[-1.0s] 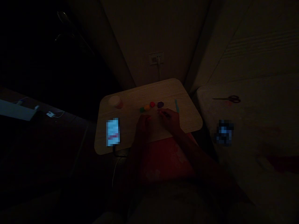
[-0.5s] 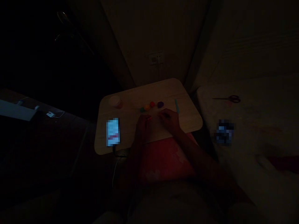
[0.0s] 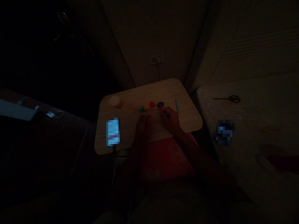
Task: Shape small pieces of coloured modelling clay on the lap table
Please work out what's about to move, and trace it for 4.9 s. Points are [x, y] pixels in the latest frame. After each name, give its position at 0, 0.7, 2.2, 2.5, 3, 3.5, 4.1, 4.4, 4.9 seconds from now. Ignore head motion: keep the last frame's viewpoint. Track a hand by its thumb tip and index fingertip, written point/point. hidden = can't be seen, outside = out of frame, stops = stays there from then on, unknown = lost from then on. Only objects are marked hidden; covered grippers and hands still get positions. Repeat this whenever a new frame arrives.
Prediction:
right hand: [160, 112]/[158, 111] [159, 113]/[159, 115] [162, 111]/[164, 118] [161, 111]/[159, 111] [159, 113]/[159, 113] [158, 114]/[157, 115] [161, 112]/[156, 111] [159, 114]/[158, 115] [157, 116]/[156, 117]

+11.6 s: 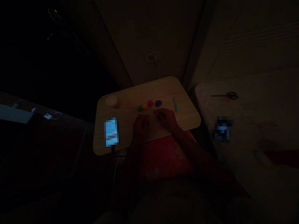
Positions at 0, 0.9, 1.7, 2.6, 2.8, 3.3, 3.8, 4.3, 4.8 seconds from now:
right hand: [157, 113]/[153, 113] [157, 111]/[158, 115] [158, 111]/[159, 116] [158, 113]/[157, 113] [158, 114]/[157, 114] [157, 114]/[157, 113] [157, 113]/[156, 112] [157, 114]/[156, 115] [157, 113]/[155, 112]

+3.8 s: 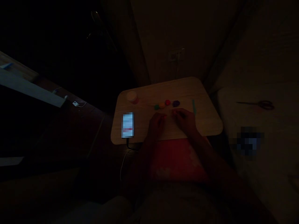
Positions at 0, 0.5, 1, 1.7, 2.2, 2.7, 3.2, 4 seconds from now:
small pink-red clay strip: [174, 112] [173, 112] [172, 111] [168, 115] stops

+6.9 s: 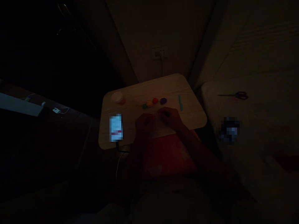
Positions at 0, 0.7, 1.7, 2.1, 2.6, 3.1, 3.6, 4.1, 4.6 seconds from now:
left hand: [154, 118]/[155, 118] [155, 118]/[154, 116] [155, 117]/[154, 115] [149, 116]/[152, 114] [153, 117]/[154, 116] [151, 117]/[154, 115] [155, 116]/[155, 115] [156, 118]/[156, 115] [159, 114]/[160, 114]
right hand: [159, 114]/[157, 113] [157, 116]/[157, 115] [157, 117]/[157, 116] [160, 113]/[160, 112] [161, 113]/[161, 111] [163, 112]/[161, 109] [158, 115]/[155, 113] [161, 113]/[157, 111] [164, 109]/[162, 109]

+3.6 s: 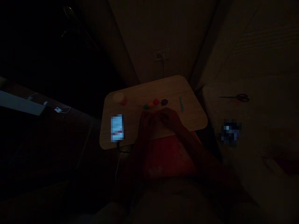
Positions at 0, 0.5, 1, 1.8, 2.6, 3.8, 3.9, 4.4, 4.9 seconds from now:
right hand: [159, 116]/[156, 114] [162, 114]/[158, 112] [165, 111]/[163, 110] [161, 115]/[159, 114] [159, 115]/[159, 113] [159, 115]/[158, 115] [158, 115]/[158, 115] [158, 116]/[158, 114] [158, 116]/[157, 117]

